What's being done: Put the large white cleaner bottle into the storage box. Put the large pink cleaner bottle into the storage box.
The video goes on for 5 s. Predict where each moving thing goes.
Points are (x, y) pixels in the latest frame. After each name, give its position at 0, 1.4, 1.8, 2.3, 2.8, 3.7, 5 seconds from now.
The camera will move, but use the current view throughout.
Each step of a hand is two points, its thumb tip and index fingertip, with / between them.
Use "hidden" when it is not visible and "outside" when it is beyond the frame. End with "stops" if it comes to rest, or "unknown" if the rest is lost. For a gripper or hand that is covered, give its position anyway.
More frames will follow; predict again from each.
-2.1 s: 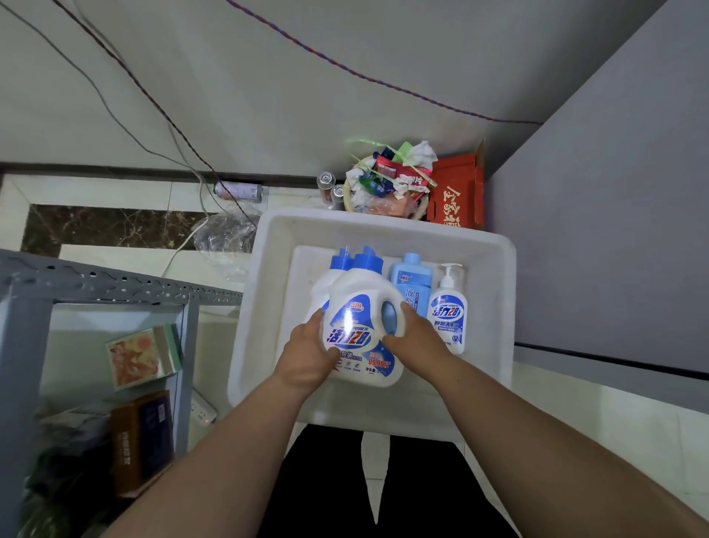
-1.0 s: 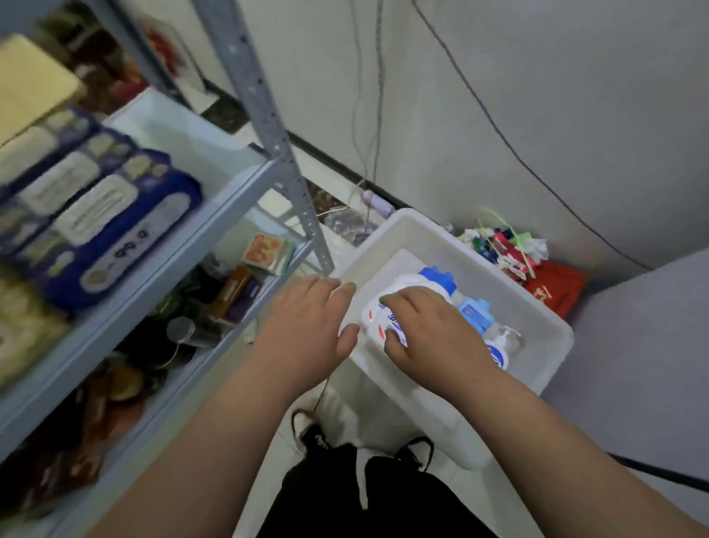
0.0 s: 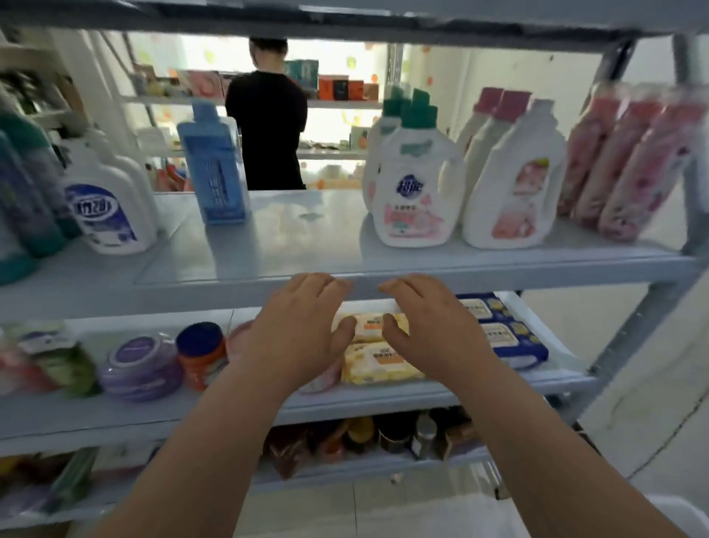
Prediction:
white detergent bottle with green cap: (415, 183) (416, 190) (397, 218) (414, 338) (602, 395) outside outside
left hand: (352, 316)/(345, 285) (398, 233)/(379, 210) (388, 254)/(360, 246) (377, 359)/(377, 345) (561, 422)/(520, 373) outside/(707, 534) outside
right hand: (390, 316)/(386, 290) (409, 232)/(437, 199) (402, 254)/(416, 238) (434, 385)/(449, 329) (599, 424)/(591, 374) outside outside

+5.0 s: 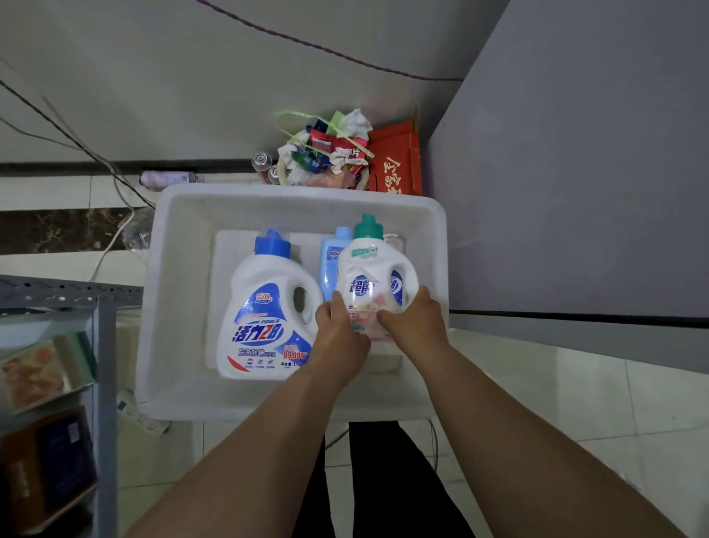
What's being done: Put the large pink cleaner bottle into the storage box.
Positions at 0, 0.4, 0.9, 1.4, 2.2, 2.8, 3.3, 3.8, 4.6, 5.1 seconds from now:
white detergent bottle with green cap: (374, 286) (384, 279) (382, 284) (412, 389) hidden hidden hidden hidden hidden hidden
left hand: (357, 339)/(333, 296) (369, 334)/(353, 286) (339, 332)/(349, 306) outside/(34, 486) unknown
right hand: (374, 313)/(406, 296) (384, 321)/(391, 302) (375, 329)/(379, 298) (165, 507)/(157, 412) unknown

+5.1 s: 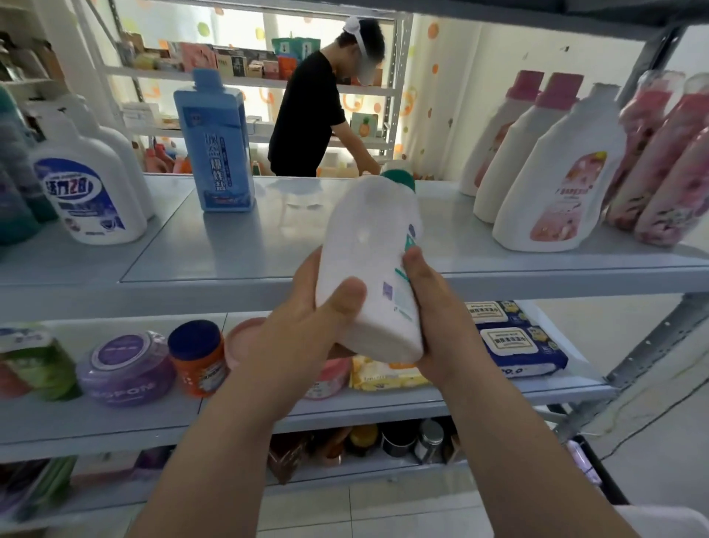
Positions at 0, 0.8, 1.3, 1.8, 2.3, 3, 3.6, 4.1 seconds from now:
white detergent bottle with green cap: (372, 266) (349, 277) (359, 298) (344, 300) (335, 308) (394, 189) (405, 153) (412, 159)
left hand: (370, 278)/(357, 242) (321, 304)/(271, 259) (313, 361)/(328, 297) (308, 330)/(298, 296) (287, 325)/(292, 316) (387, 232)/(356, 197) (389, 187)/(369, 160) (382, 220)/(354, 193)
right hand: (402, 244)/(383, 255) (409, 268)/(368, 263) (354, 337)/(371, 280) (350, 338)/(385, 281) (390, 292)/(376, 276) (435, 204)/(456, 151) (420, 234)/(422, 233) (425, 232)/(429, 236)

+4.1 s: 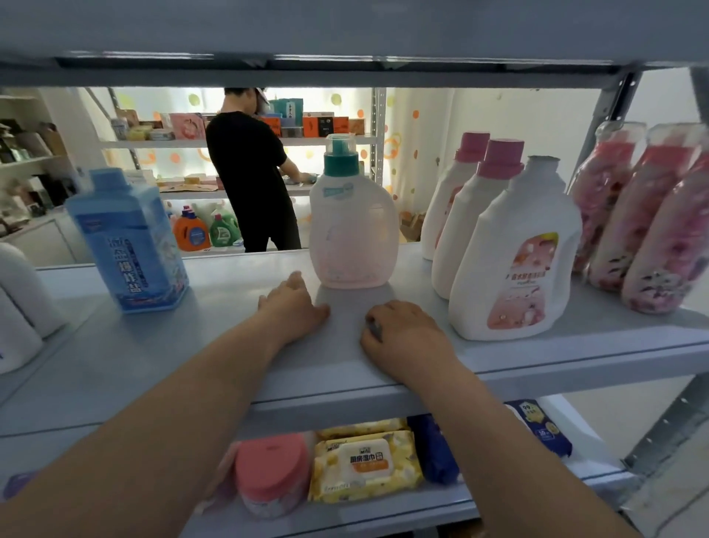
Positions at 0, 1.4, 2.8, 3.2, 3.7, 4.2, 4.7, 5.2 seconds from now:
capless white bottle with pink label: (517, 258) (509, 264) outside outside outside outside outside outside
left hand: (325, 305)/(295, 274) (452, 396)/(426, 341) outside outside outside outside outside outside
right hand: (366, 325)/(375, 324) (555, 288)/(560, 272) outside outside outside outside outside outside

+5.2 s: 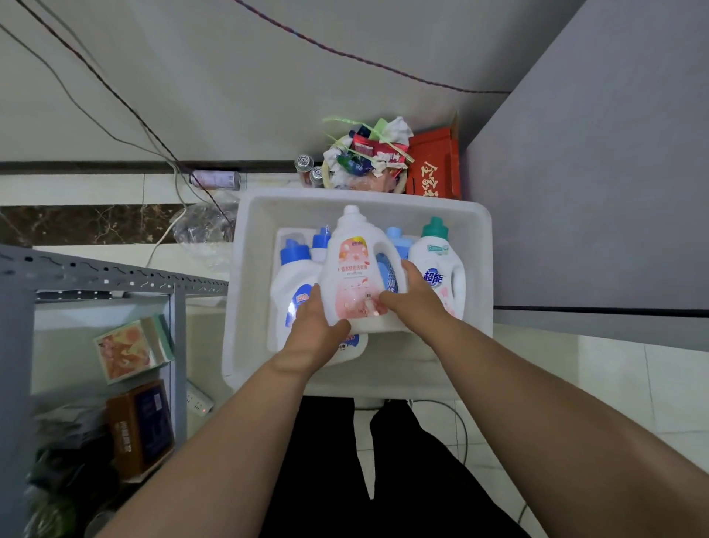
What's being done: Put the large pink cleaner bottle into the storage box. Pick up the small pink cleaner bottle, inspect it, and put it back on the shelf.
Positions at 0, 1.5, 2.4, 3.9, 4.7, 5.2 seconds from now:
capless white bottle with pink label: (360, 274) (381, 286) hidden hidden hidden hidden
left hand: (344, 322)/(334, 290) (296, 376)/(269, 345) unknown
right hand: (380, 296)/(393, 264) (324, 356)/(304, 307) unknown

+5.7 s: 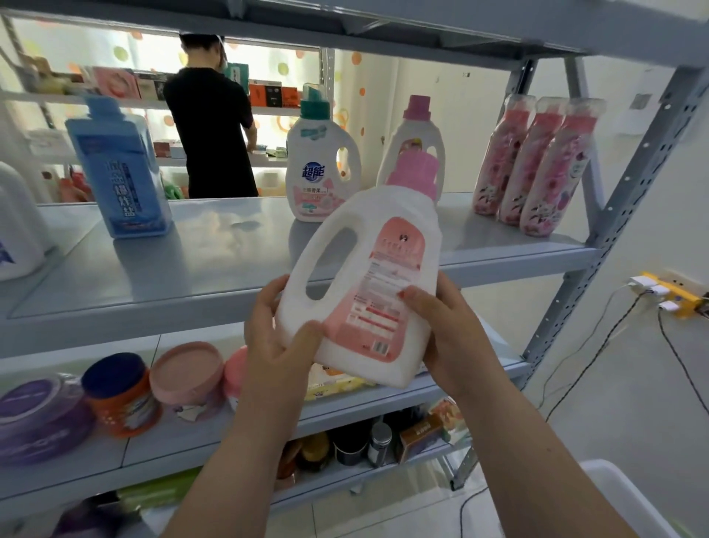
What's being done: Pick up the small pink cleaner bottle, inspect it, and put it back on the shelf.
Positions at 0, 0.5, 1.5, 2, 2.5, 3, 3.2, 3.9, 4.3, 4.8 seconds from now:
white bottle with pink cap and label: (369, 277) (358, 297) (340, 292) (389, 292) (355, 274) (398, 218) (437, 184) (486, 170) (499, 172) (506, 174)
white bottle with pink cap and label: (412, 144) (412, 144) (412, 144) (412, 144) (412, 144) (412, 144) (412, 144) (412, 144) (468, 135) (478, 137)
left hand: (322, 322)/(297, 277) (319, 336)/(321, 309) (284, 350)/(296, 305) (381, 362)/(353, 313) (310, 328)/(319, 305) (369, 278)/(337, 244) (398, 232)/(378, 199) (433, 201)/(434, 185) (421, 174)/(382, 147) (429, 178)/(391, 162)
right hand: (400, 295)/(400, 268) (407, 300)/(374, 274) (364, 335)/(395, 272) (412, 303)/(397, 288) (401, 313)/(410, 256) (421, 253)/(443, 209) (445, 227)/(474, 180) (470, 202)/(509, 160) (482, 207)/(520, 167) (487, 209)/(532, 171)

